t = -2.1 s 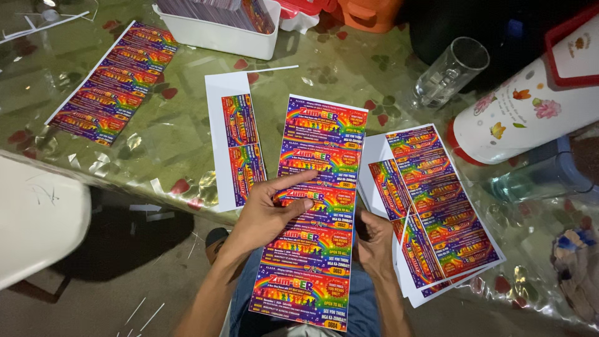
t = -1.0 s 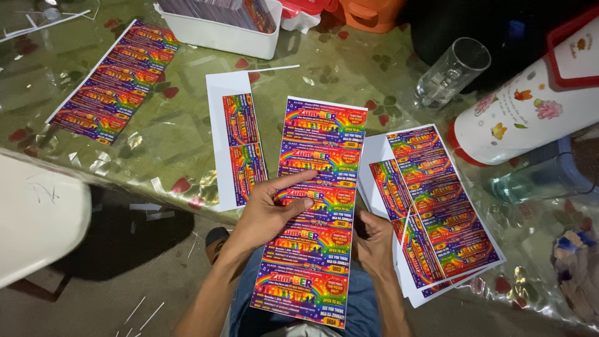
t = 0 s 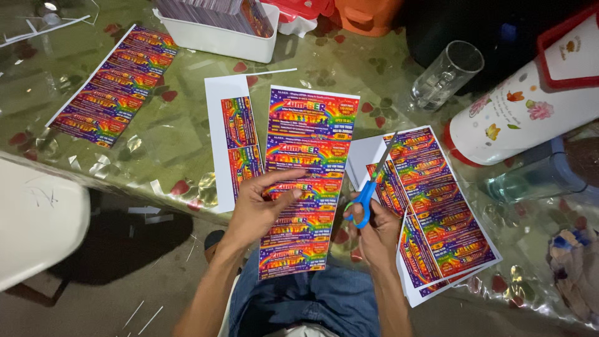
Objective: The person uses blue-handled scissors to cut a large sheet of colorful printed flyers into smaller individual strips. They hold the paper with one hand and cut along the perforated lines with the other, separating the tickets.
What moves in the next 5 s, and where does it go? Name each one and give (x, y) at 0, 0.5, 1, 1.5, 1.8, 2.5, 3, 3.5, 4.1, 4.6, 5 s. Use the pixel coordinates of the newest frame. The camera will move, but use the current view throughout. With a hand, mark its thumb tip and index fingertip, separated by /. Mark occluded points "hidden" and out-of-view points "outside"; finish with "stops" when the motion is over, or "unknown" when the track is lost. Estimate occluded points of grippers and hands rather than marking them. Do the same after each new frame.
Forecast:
colorful strip of five printed tickets: (304, 185) (305, 175) (302, 175) (304, 176) (304, 178) (303, 176) (300, 159) (294, 137) (292, 156) (273, 210) (298, 177)
blue-handled scissors: (371, 185) (368, 184) (371, 182) (368, 182) (366, 183) (368, 182) (381, 184) (383, 181) (380, 180) (382, 199) (385, 195)
left hand: (301, 193)/(305, 172) (301, 176)/(302, 159) (300, 172)/(293, 141) (301, 175)/(300, 152) (300, 176)/(301, 170) (300, 177)/(300, 168) (286, 171)/(287, 141) (285, 164)/(281, 143) (276, 170)/(277, 157) (264, 197)/(273, 195) (335, 271)/(332, 233)
right hand: (356, 207)/(351, 198) (347, 207)/(350, 190) (347, 206)/(353, 189) (346, 206)/(352, 189) (346, 207)/(351, 188) (347, 205)/(352, 189) (354, 205)/(359, 191) (354, 203)/(366, 183) (354, 203)/(359, 189) (357, 223)/(356, 215) (354, 213)/(358, 202)

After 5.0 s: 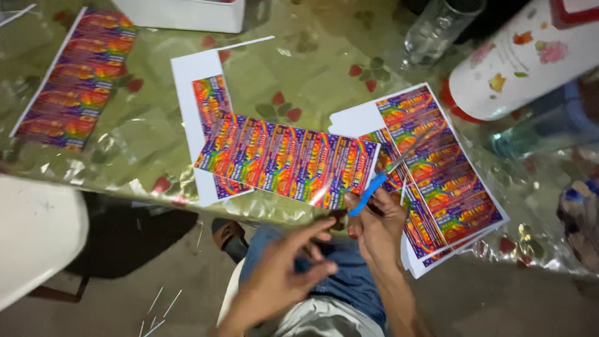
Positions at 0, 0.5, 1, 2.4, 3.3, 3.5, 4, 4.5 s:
colorful strip of five printed tickets: (285, 162) (263, 163) (237, 159) (235, 170) (238, 170) stops
blue-handled scissors: (383, 176) (356, 197) (326, 235) stops
left hand: (328, 263)/(325, 222) (320, 200)/(310, 176) (310, 188)/(293, 162) (316, 201)/(308, 178) (319, 202)/(310, 179) stops
right hand: (349, 197)/(353, 185) (336, 230)/(335, 217) (313, 272)/(315, 253) (315, 270)/(317, 257) (314, 268)/(318, 255) stops

